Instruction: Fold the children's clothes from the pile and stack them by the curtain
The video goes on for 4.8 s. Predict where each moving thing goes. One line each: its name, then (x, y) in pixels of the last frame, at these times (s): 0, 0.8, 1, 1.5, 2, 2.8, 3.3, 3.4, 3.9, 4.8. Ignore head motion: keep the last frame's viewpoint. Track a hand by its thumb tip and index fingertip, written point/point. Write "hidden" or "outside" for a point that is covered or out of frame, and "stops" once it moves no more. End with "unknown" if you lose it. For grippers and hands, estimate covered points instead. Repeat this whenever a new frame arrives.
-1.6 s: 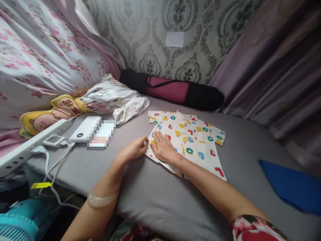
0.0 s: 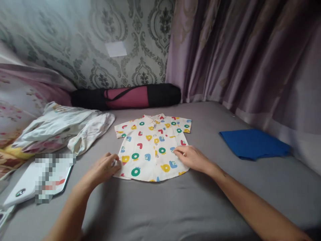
white child's shirt with colorful letters: (153, 147) (155, 147) (155, 146) (155, 146) (153, 146) (154, 146) (154, 146) (154, 146) (149, 146) (145, 146)
left hand: (120, 165)/(119, 163) (191, 131)/(190, 129) (192, 128)/(191, 125) (193, 127)/(193, 128) (186, 122)/(184, 121) (162, 119)/(161, 115) (154, 124)/(152, 114) (154, 124)/(154, 116) (181, 166)/(176, 153) (181, 167)/(175, 151)
right hand: (176, 152)/(174, 157) (189, 150)/(193, 156) (191, 152)/(194, 155) (191, 150)/(192, 154) (188, 153)/(189, 153) (181, 155)/(180, 154) (173, 165)/(174, 168) (175, 158)/(175, 164) (170, 138)/(169, 132) (160, 123)/(165, 119)

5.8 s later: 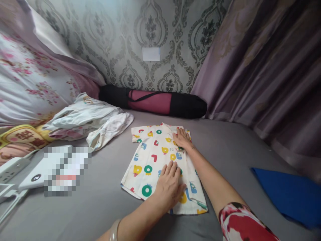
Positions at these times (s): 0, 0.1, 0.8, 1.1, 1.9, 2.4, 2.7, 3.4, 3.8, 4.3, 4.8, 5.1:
left hand: (184, 186)/(181, 170) (184, 185)/(181, 169) (184, 185)/(180, 169) (184, 184)/(180, 169) (175, 178)/(180, 171) (173, 175)/(179, 172) (172, 176)/(179, 172) (172, 178)/(179, 173) (171, 176)/(177, 169) (176, 177)/(174, 163) (169, 168)/(171, 164) (164, 162)/(165, 158)
right hand: (174, 133)/(178, 129) (174, 131)/(179, 128) (176, 133)/(179, 129) (174, 137)/(178, 132) (177, 147)/(179, 140) (178, 160)/(180, 150) (179, 168)/(180, 155) (180, 186)/(180, 169) (180, 160)/(176, 160) (163, 136)/(166, 130) (155, 130)/(159, 125) (156, 130)/(159, 125)

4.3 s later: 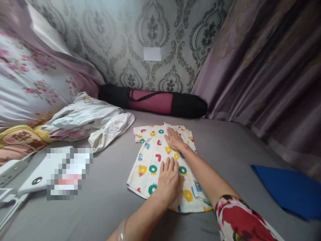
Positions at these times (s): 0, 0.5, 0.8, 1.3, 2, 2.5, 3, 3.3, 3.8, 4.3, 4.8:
white child's shirt with colorful letters: (167, 163) (167, 163) (167, 163) (167, 163) (166, 162) (168, 163) (172, 167) (177, 168) (176, 166) stops
left hand: (181, 176)/(178, 163) (174, 167)/(175, 163) (168, 162)/(170, 158) (146, 153)/(142, 152) (142, 159)/(138, 163) (143, 161)/(140, 163) (153, 163)/(151, 161) (169, 164)/(161, 166) (161, 163)/(160, 161) (164, 183)/(164, 159) (164, 186)/(165, 161)
right hand: (165, 135)/(167, 129) (157, 129)/(161, 125) (158, 130)/(161, 125) (164, 130)/(168, 126) (131, 135)/(137, 130) (144, 128)/(143, 128) (168, 128)/(167, 123) (175, 134)/(175, 127) (172, 132)/(171, 127) (157, 132)/(158, 127) (158, 130)/(160, 124)

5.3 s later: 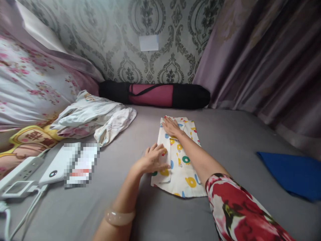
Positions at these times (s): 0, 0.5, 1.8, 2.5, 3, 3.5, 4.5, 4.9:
left hand: (169, 169)/(168, 153) (156, 145)/(157, 143) (151, 143)/(154, 140) (157, 147)/(160, 142) (160, 161)/(158, 160) (162, 167)/(156, 168) (172, 174)/(168, 172) (155, 179)/(166, 161)
right hand: (163, 123)/(164, 119) (164, 129)/(165, 124) (151, 157)/(155, 145) (165, 166)/(165, 151) (198, 152)/(194, 149) (203, 163)/(209, 173) (210, 178)/(200, 168) (211, 180)/(203, 175)

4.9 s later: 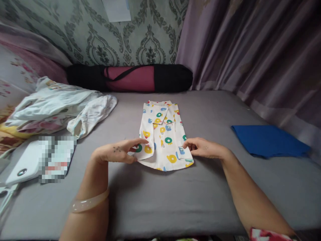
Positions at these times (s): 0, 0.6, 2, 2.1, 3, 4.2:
white child's shirt with colorful letters: (163, 135) (163, 135) (162, 126) stops
left hand: (135, 160)/(148, 143) (135, 158)/(150, 148) (144, 141)/(139, 142) (143, 141)/(139, 142) (161, 142)/(160, 130) (154, 137)/(147, 128)
right hand: (190, 153)/(184, 151) (187, 151)/(185, 150) (185, 140)/(184, 136) (185, 140)/(184, 135) (164, 148)/(160, 135) (172, 145)/(169, 132)

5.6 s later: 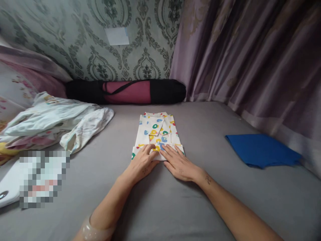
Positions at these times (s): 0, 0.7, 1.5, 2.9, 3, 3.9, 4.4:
white child's shirt with colorful letters: (157, 137) (157, 135) (159, 140) (160, 152) stops
left hand: (159, 160)/(160, 155) (148, 157)/(158, 152) (137, 157)/(142, 155) (138, 140)/(140, 141) (138, 140)/(139, 141) (142, 141)/(139, 138) (159, 153)/(156, 142)
right hand: (164, 163)/(159, 151) (181, 155)/(169, 146) (192, 157)/(178, 155) (180, 139)/(180, 141) (181, 139)/(180, 141) (184, 137)/(180, 136) (163, 154)/(159, 142)

